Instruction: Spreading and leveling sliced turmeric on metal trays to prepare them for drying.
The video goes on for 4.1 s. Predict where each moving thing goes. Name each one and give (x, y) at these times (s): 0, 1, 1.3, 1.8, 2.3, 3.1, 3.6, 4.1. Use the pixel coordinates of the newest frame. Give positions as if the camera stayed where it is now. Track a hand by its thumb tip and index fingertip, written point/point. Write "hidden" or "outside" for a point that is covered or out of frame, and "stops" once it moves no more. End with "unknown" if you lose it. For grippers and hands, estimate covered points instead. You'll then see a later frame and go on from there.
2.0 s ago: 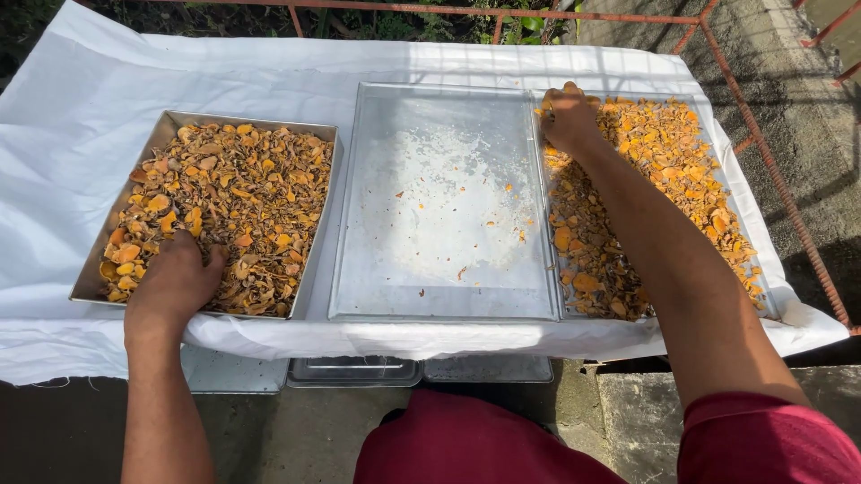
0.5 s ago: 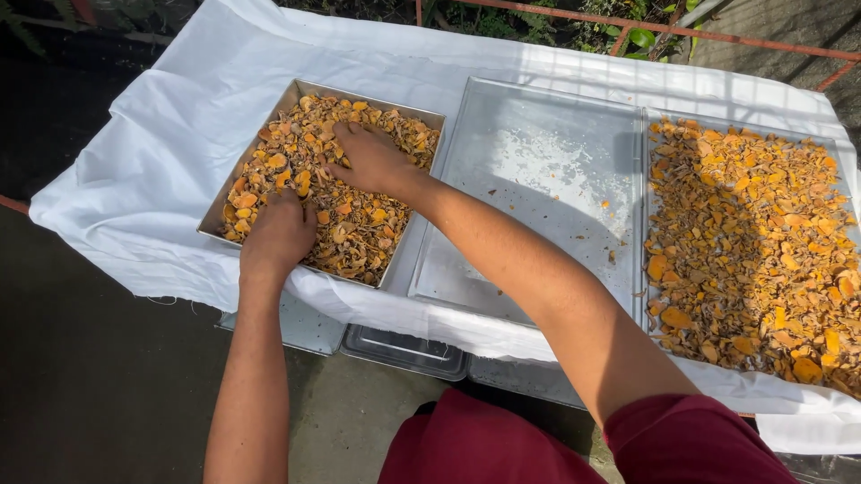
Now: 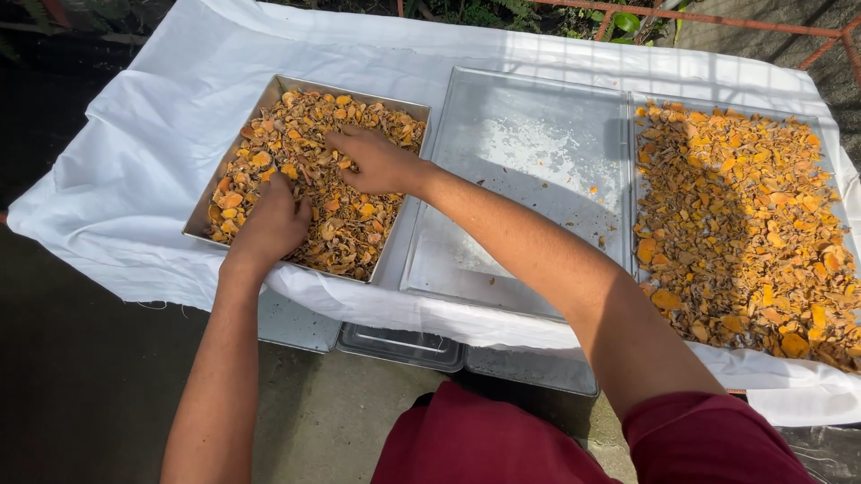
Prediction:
handful of turmeric slices: hidden (340, 144) (344, 140) (351, 139) (355, 140) (418, 117) (534, 107) (491, 94)
left hand: (305, 198)/(289, 190) (327, 187)/(295, 170) stops
right hand: (342, 170)/(319, 134) (325, 157)/(322, 133) (320, 156)/(330, 132) (320, 158)/(338, 130) (324, 148)/(346, 125) (397, 119)/(393, 110) (506, 108)/(532, 89) (472, 100)/(487, 78)

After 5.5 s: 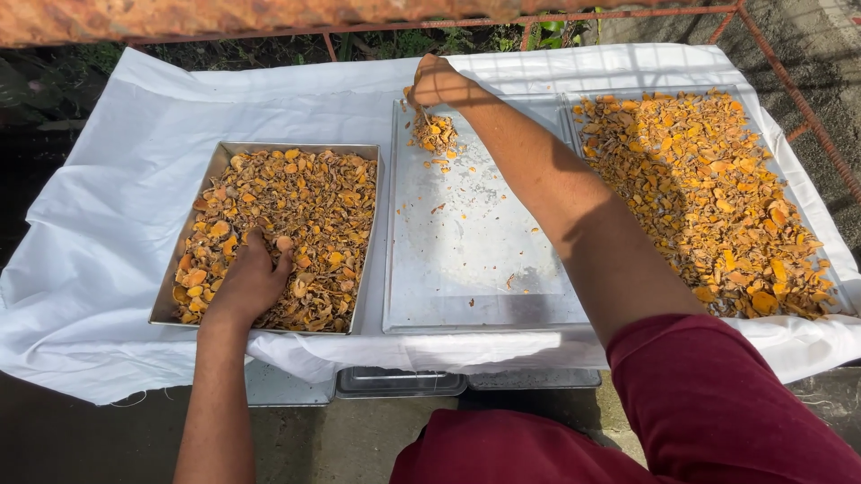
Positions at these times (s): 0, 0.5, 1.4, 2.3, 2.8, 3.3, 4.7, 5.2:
handful of turmeric slices: hidden hidden hidden hidden hidden hidden (298, 233) (296, 210)
handful of turmeric slices: hidden hidden hidden hidden hidden hidden (279, 255) (264, 233)
left hand: (290, 249)/(258, 225) (290, 253)/(260, 231) (291, 253)/(261, 234) (288, 253)/(275, 252) (257, 243)/(235, 232) (298, 247)/(271, 239) (291, 275)/(270, 262) (271, 256)/(253, 235)
right hand: (410, 101)/(420, 93) (397, 96)/(406, 99) (434, 128)/(432, 119) (337, 147)/(327, 136) (288, 273)/(267, 221) (312, 251)/(280, 222) (324, 253)/(289, 227) (296, 227)/(281, 202)

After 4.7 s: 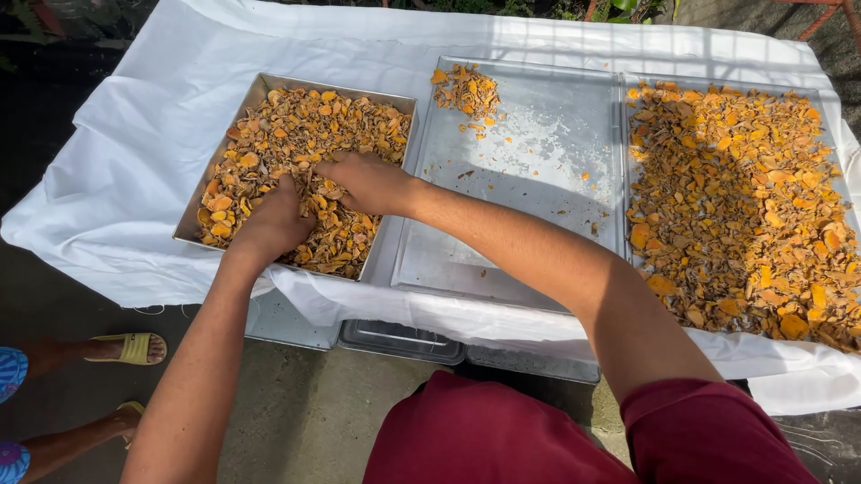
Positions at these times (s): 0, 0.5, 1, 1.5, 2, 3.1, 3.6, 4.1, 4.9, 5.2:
handful of turmeric slices: (323, 175) (324, 150) (358, 118) (520, 65) (529, 64) (544, 69) (545, 74) (557, 104) stops
handful of turmeric slices: (301, 192) (290, 167) (322, 113) (475, 99) (474, 97) (473, 119) (469, 119) (485, 111) (572, 78) (566, 100)
left hand: (310, 215)/(291, 198) (293, 190)/(279, 168) (320, 116)/(319, 103) (475, 113)/(451, 90) (475, 115)/(452, 98) (473, 129)/(472, 126) (470, 131)/(458, 112) (488, 127)/(486, 126) (600, 69)/(575, 76) (582, 54)/(583, 64)
right hand: (345, 199)/(315, 166) (322, 167)/(310, 139) (339, 124)/(341, 99) (500, 73)/(525, 47) (517, 70)/(529, 46) (535, 68)/(546, 49) (540, 80)/(551, 53) (568, 94)/(561, 80) (659, 201)/(645, 196) (648, 205)/(636, 198)

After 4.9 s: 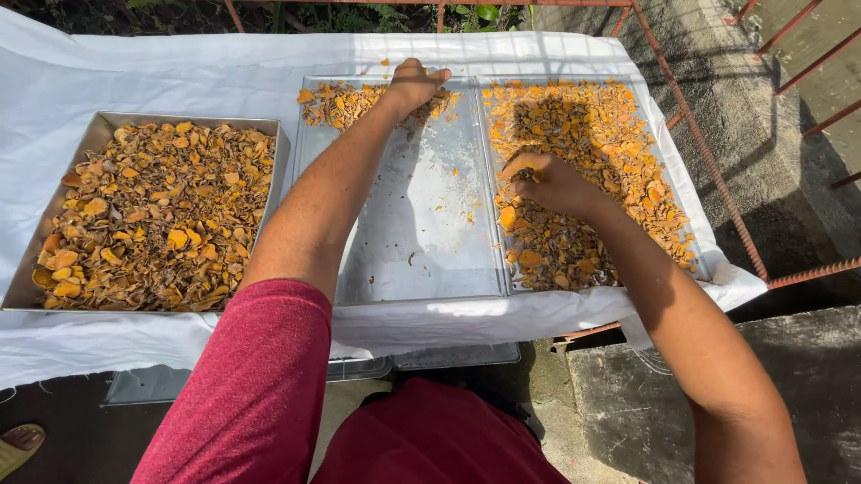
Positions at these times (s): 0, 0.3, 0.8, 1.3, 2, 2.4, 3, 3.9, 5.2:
handful of turmeric slices: (428, 83) (424, 104) hidden hidden hidden hidden hidden hidden hidden
handful of turmeric slices: hidden hidden hidden hidden hidden hidden (201, 237) (175, 207) (240, 159)
handful of turmeric slices: hidden hidden hidden hidden hidden hidden (171, 270) (150, 254) (165, 254)
left hand: (450, 73)/(431, 81) (428, 62)/(430, 70) (325, 113)/(310, 84) (226, 256)/(176, 210) (186, 269)/(122, 233) (210, 288)/(149, 252) (192, 279)/(166, 258) (164, 259)/(155, 242) (181, 254)/(162, 262)
right hand: (514, 184)/(503, 182) (503, 189)/(495, 185) (460, 164)/(451, 162) (237, 219)/(205, 193) (190, 279)/(142, 230) (216, 282)/(160, 241) (217, 248)/(170, 226) (175, 219)/(152, 192) (213, 156)/(226, 125)

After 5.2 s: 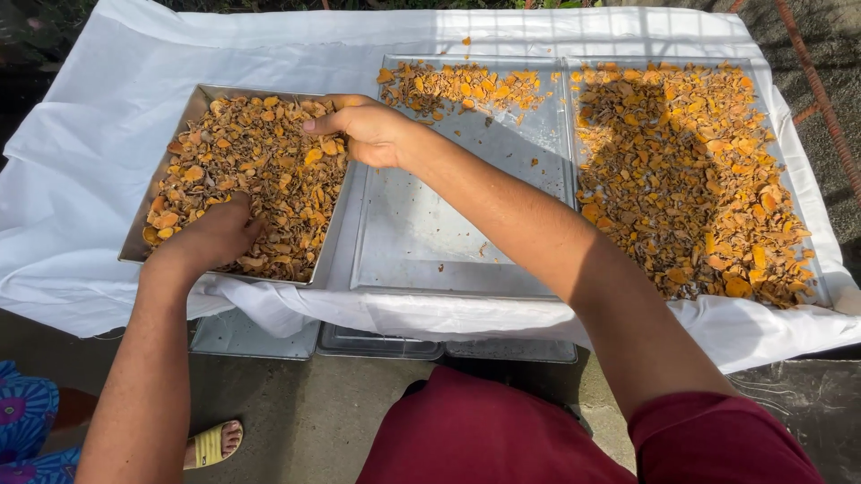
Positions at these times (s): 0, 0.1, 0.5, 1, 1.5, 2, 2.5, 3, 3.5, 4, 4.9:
handful of turmeric slices: (324, 132) (360, 113) (524, 77) (555, 57) (551, 53) (508, 54) (512, 54) (544, 54) (555, 54) (537, 94) (537, 94)
handful of turmeric slices: (253, 219) (247, 201) (349, 150) (424, 121) (432, 108) (437, 116) (428, 128) (428, 130) (430, 136) (424, 137) (455, 91)
left hand: (266, 220)/(250, 226) (260, 211)/(241, 222) (362, 162)/(344, 162) (435, 128)/(420, 133) (442, 112)/(428, 124) (445, 124)/(433, 128) (437, 136)/(426, 138) (440, 139)/(427, 129) (435, 146)/(431, 144) (427, 144)/(422, 145) (460, 98)/(444, 104)
right hand: (302, 128)/(312, 98) (347, 110)/(345, 93) (506, 74)/(539, 59) (535, 67)/(565, 41) (535, 76)/(553, 44) (495, 72)/(502, 42) (500, 72)/(506, 42) (530, 68)/(545, 56) (536, 63)/(552, 43) (525, 104)/(516, 83) (565, 139)/(553, 132)

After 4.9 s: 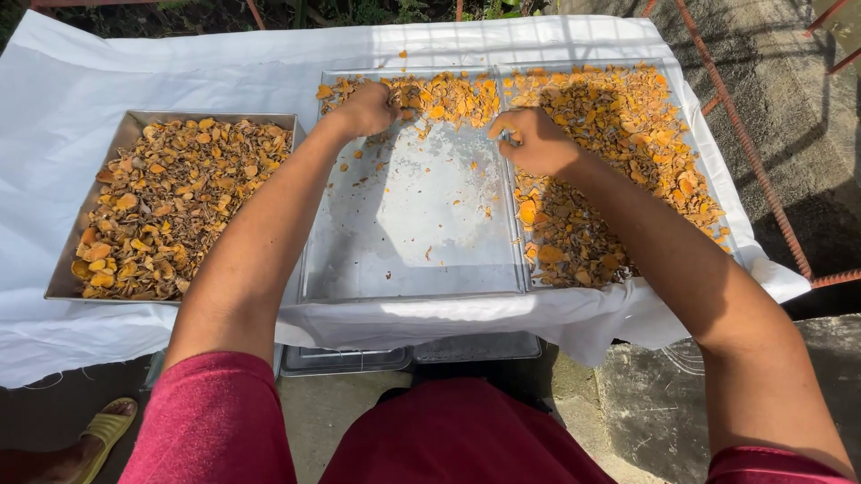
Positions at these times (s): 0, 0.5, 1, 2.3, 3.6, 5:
left hand: (399, 109)/(384, 116) (421, 95)/(386, 100) (410, 88)/(386, 77) (210, 276)/(171, 258) (243, 246)/(200, 217) (207, 205)/(180, 202)
right hand: (500, 143)/(489, 136) (516, 158)/(507, 153) (493, 152)/(483, 146) (256, 237)/(232, 188) (246, 205)/(234, 188) (218, 184)/(237, 164)

